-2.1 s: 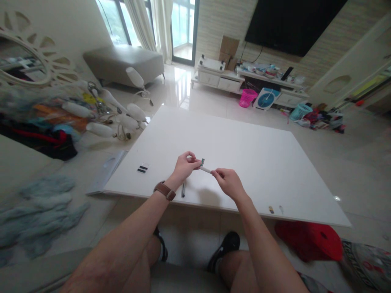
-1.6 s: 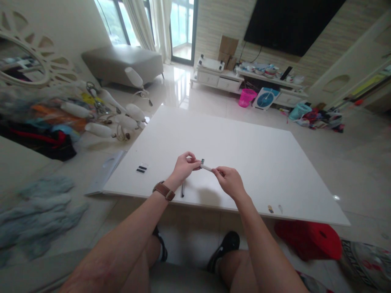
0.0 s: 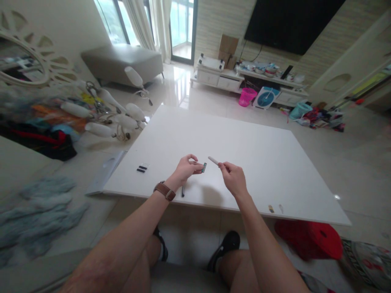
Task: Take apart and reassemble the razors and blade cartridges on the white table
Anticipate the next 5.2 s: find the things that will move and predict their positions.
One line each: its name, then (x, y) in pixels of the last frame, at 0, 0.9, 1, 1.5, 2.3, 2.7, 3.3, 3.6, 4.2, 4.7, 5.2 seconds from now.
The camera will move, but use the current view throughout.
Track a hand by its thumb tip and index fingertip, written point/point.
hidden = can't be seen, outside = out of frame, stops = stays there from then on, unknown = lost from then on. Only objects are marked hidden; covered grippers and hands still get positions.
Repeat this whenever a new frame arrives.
white toothbrush with dark bristles: (219, 164) (221, 163) (221, 163) (220, 162) (211, 174) (207, 177) (207, 181) (209, 189) stops
razor cartridge with green strip: (204, 167) (203, 165) (202, 164) (202, 162) (200, 161) (198, 158) (199, 159) (203, 162) (208, 166) stops
left hand: (205, 166)/(197, 161) (205, 164)/(196, 160) (204, 163)/(195, 160) (203, 162)/(195, 159) (200, 160)/(193, 158) (198, 158)/(190, 155) (200, 158)/(192, 155) (204, 160)/(196, 159) (209, 166)/(204, 163) (211, 167)/(210, 168) (210, 169)/(211, 166)
right hand: (218, 165)/(218, 173) (222, 163)/(220, 170) (222, 162)/(220, 169) (220, 164)/(218, 169) (211, 175)/(212, 176) (209, 178)/(209, 180) (209, 181)/(210, 182) (209, 166)/(208, 165) (208, 170)/(206, 166) (210, 171)/(206, 170) (210, 171)/(208, 166)

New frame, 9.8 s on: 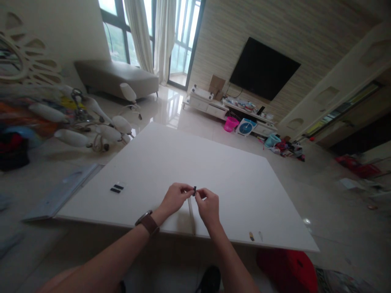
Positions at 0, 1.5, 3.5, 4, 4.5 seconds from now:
razor cartridge with green strip: (195, 190) (194, 189) hidden (240, 207) (240, 207)
black razor cartridge in clear holder: (115, 191) (115, 191) (115, 191) (115, 191) (141, 193)
left hand: (194, 192)/(196, 193) (194, 191)/(195, 193) (181, 180)/(179, 184) (168, 177)/(176, 173) (167, 170)/(164, 159)

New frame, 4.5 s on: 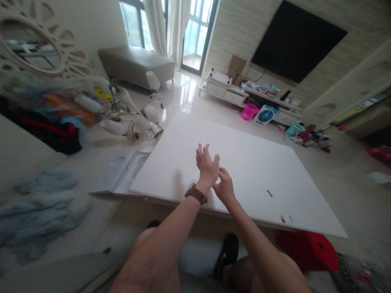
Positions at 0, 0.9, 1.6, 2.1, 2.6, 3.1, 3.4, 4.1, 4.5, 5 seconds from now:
black razor cartridge with green strip: hidden hidden (231, 173) (236, 177) (239, 177) (241, 172) (238, 174) stops
black razor cartridge in clear holder: (186, 176) (228, 180) (218, 174) (208, 175) (197, 175) (186, 175) stops
left hand: (216, 156)/(211, 146) (231, 173)/(233, 175) (222, 168)/(220, 167) (192, 172)/(189, 165) (195, 172)/(190, 162) (235, 170)/(236, 173) (236, 168)/(237, 171) (240, 172)/(237, 175) stops

